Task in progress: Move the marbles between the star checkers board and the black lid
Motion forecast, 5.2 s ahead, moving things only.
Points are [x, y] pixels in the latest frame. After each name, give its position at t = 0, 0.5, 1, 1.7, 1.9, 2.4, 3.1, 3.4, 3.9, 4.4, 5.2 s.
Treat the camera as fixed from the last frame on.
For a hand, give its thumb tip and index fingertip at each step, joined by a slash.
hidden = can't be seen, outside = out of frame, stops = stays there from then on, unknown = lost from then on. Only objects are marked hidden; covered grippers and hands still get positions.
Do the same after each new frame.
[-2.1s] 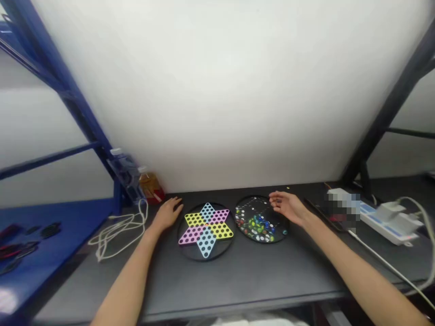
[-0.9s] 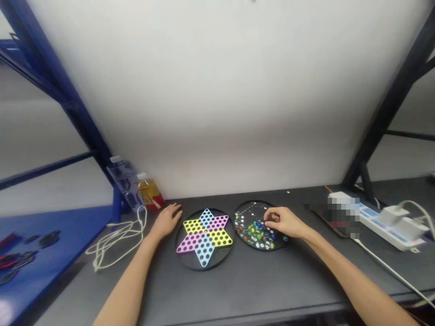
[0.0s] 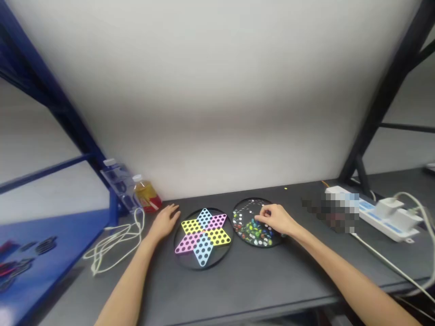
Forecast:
bunch of dark blue marbles: [266, 215] [270, 218] [282, 203] [286, 224] [286, 215] [287, 215] [271, 225] [277, 211] [278, 225] [254, 203] [227, 226]
right hand: [257, 218]/[262, 221] [264, 221]/[268, 220] [279, 197]/[282, 205] [281, 229]/[282, 230] [279, 217]/[280, 220] [279, 216]/[284, 220] [265, 233]/[268, 230] [272, 205]/[273, 215] [274, 233]/[271, 231] [252, 196]/[249, 202] [222, 202]/[224, 215]

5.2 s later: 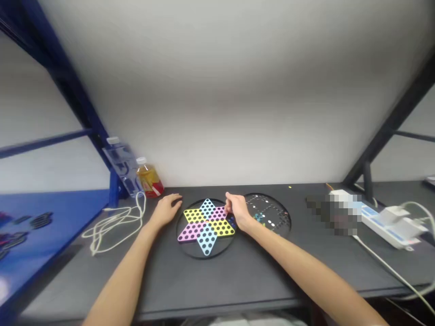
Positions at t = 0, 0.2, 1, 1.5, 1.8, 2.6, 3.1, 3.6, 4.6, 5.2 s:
bunch of light blue marbles: hidden hidden hidden [263, 202] [264, 198] [268, 196] [269, 208] [269, 205] [266, 209] [273, 202]
left hand: [182, 202]/[183, 197] [182, 202]/[183, 197] [189, 199]/[190, 197] [192, 200]/[191, 200] stops
right hand: [227, 193]/[228, 206] [227, 193]/[226, 205] [260, 198]/[257, 198] [261, 208]/[258, 204] [261, 195]/[259, 197] [270, 186]/[264, 194] [261, 216]/[261, 215] [263, 200]/[265, 207] [258, 214]/[261, 216] [268, 189]/[279, 201]

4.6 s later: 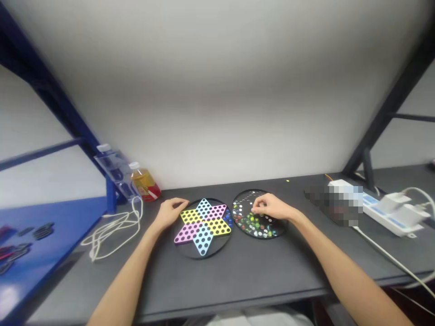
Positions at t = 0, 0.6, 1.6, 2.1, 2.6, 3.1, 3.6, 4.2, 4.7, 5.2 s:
bunch of dark blue marbles: [228, 217] [228, 217] [228, 217] [228, 217] [228, 217] [228, 217] [228, 217] [220, 207] hidden hidden
bunch of light blue marbles: [261, 206] [268, 198] [273, 213] [275, 211] [281, 226] [287, 197] [270, 196] [232, 206] [223, 215] [222, 216]
left hand: [188, 203]/[189, 203] [187, 203]/[189, 203] [187, 203]/[189, 204] [188, 203]/[189, 203] [187, 202]/[189, 203] [188, 202]/[188, 203] [189, 205]/[191, 202] [184, 208]/[180, 213] [181, 212]/[187, 208] [181, 213]/[187, 206]
right hand: [253, 211]/[257, 213] [262, 185]/[274, 197] [266, 213]/[271, 221] [268, 206]/[278, 219] [276, 234]/[278, 234] [282, 188]/[280, 196] [266, 182]/[275, 195] [226, 191]/[236, 206] [214, 200]/[222, 217] [213, 203]/[218, 216]

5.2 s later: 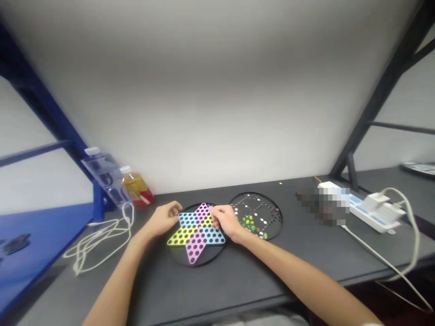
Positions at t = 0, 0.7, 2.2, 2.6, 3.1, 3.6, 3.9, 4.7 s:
bunch of light blue marbles: [219, 220] [220, 220] [225, 227] [224, 223] stops
bunch of yellow marbles: hidden hidden hidden hidden [252, 216] [257, 201] [254, 212] [252, 208]
right hand: [210, 207]/[214, 220] [214, 204]/[213, 219] [224, 225]/[225, 224] [243, 205]/[243, 206] [255, 221]/[249, 216] [253, 192]/[250, 198] [252, 218]/[245, 216] [243, 212]/[251, 216]

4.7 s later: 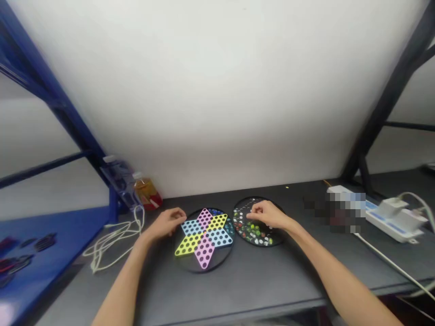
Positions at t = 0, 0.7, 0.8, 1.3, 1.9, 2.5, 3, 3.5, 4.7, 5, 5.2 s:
bunch of dark blue marbles: [213, 212] [213, 212] [213, 212] [213, 212] [213, 212] [213, 212] [213, 212] [213, 212] [203, 214] [197, 216] [197, 216]
bunch of light blue marbles: [229, 227] [229, 227] [229, 227] [229, 227] [229, 227] [229, 227] [229, 227] [229, 227] [224, 218] [219, 215] [219, 214]
bunch of yellow marbles: [257, 212] [260, 200] [262, 203] [262, 216] [267, 207] [276, 232] [279, 201] [244, 212] [257, 203] [241, 215] [230, 219]
left hand: [187, 218]/[186, 218] [187, 218]/[186, 218] [187, 218]/[186, 218] [188, 218]/[186, 218] [188, 218]/[187, 217] [189, 218]/[187, 218] [189, 218]/[188, 218] [188, 218]/[188, 219] [190, 219]/[187, 218] [185, 228]/[188, 217] [184, 227]/[188, 217]
right hand: [248, 216]/[256, 220] [260, 192]/[260, 202] [258, 193]/[260, 205] [257, 226]/[255, 225] [260, 197]/[267, 207] [273, 240]/[271, 238] [280, 195]/[273, 198] [236, 209]/[245, 215] [253, 190]/[257, 201] [237, 198]/[244, 213] [222, 202]/[229, 218]

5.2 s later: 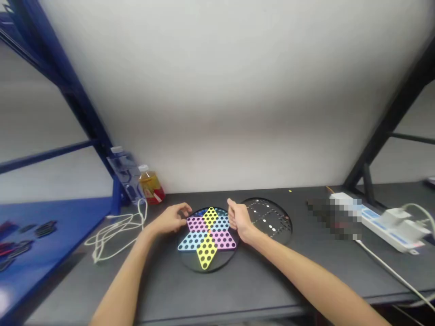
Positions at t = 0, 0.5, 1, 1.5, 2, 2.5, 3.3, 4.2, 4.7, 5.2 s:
bunch of yellow marbles: [235, 217] [233, 228] [234, 232] stops
bunch of white marbles: hidden hidden hidden [242, 207] [243, 205] [242, 209] [247, 224] [265, 223] [261, 234] [270, 209]
right hand: [228, 200]/[234, 217] [228, 203]/[229, 219] [239, 194]/[238, 205] [241, 208]/[239, 205] [239, 203]/[242, 208] [239, 206]/[241, 211] [244, 231]/[248, 230] [257, 226]/[263, 229] [264, 238]/[256, 240] [267, 197]/[271, 211]

